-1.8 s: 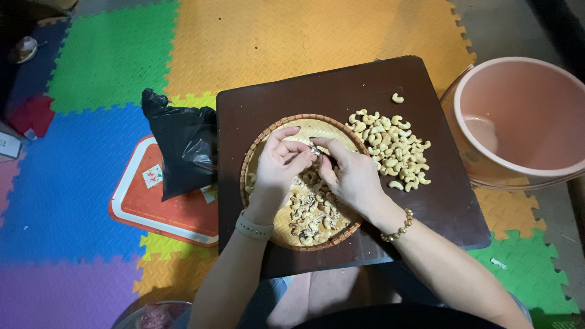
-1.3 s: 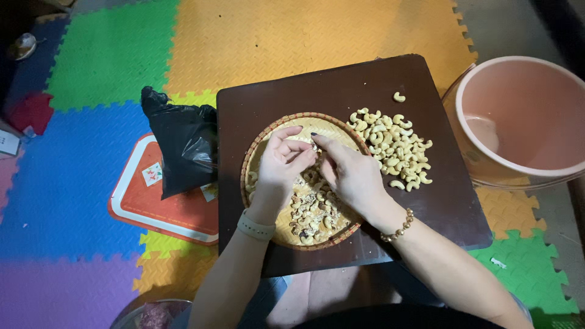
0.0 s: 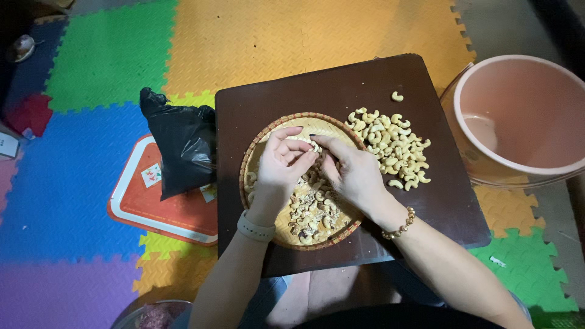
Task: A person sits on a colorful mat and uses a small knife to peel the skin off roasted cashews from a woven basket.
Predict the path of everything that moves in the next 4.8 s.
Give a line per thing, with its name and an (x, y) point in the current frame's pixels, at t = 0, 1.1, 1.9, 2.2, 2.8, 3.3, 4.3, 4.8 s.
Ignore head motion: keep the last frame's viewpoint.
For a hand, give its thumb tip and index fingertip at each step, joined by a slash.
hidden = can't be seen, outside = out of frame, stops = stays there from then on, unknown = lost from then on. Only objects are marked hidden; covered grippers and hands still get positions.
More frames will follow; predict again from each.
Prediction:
left hand: (313, 153)/(298, 130) (306, 150)/(294, 129) (308, 151)/(298, 130) (305, 150)/(297, 132) (308, 149)/(303, 132) (308, 149)/(303, 131) (304, 149)/(303, 133) (307, 149)/(308, 138)

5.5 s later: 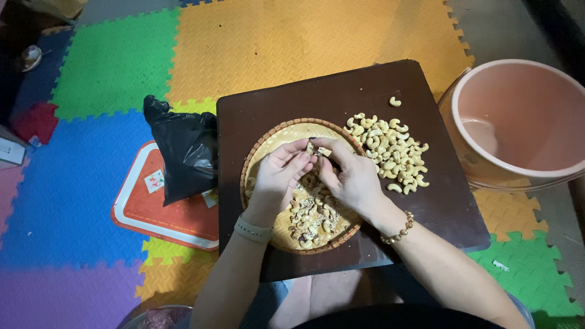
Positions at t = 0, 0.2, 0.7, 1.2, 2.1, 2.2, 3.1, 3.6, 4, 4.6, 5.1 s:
left hand: (305, 155)/(306, 143) (308, 156)/(309, 144) (305, 155)/(307, 143) (305, 155)/(309, 144) (295, 147)/(300, 136) (295, 146)/(300, 133) (300, 146)/(308, 133) (304, 150)/(311, 136) stops

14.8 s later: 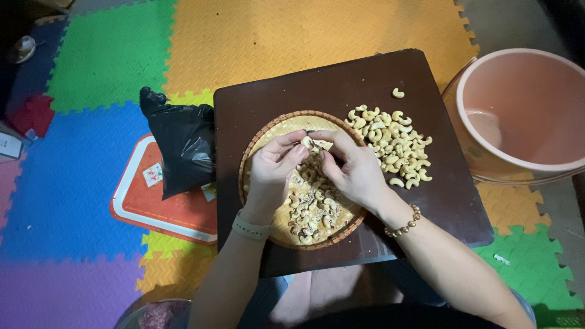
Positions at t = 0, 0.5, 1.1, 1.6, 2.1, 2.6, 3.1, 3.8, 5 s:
small peeling knife: (323, 145) (322, 146) (323, 147) (324, 144) (323, 145) (317, 148) (328, 143) (379, 126) (335, 134)
left hand: (303, 149)/(302, 134) (301, 148)/(301, 135) (301, 146)/(303, 139) (298, 147)/(300, 136) (304, 148)/(301, 135) (307, 147)/(301, 136) (293, 139)/(298, 138) (293, 137)/(295, 133) (311, 159)/(307, 150)
right hand: (324, 153)/(313, 137) (323, 155)/(312, 137) (324, 153)/(310, 140) (326, 153)/(314, 135) (324, 155)/(314, 137) (325, 157)/(311, 138) (326, 155)/(317, 131) (371, 130)/(381, 123) (341, 143)/(327, 125)

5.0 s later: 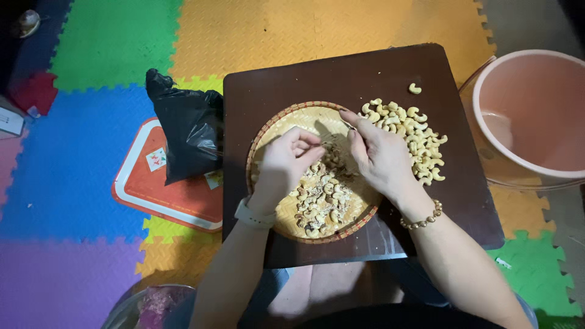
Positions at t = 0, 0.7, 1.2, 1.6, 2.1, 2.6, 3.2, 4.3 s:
small peeling knife: (349, 126) (335, 136) (333, 138) stops
cashew with brown skin: (324, 144) (321, 133) (319, 132) (320, 135) (319, 136) (320, 136) stops
left hand: (321, 151)/(318, 141) (321, 141)/(318, 126) (320, 142)/(312, 124) (321, 144)/(304, 122) (320, 145)/(305, 125) (322, 146)/(307, 125) (322, 144)/(306, 124) (324, 147)/(310, 128)
right hand: (355, 136)/(341, 116) (337, 149)/(328, 128) (336, 150)/(326, 130) stops

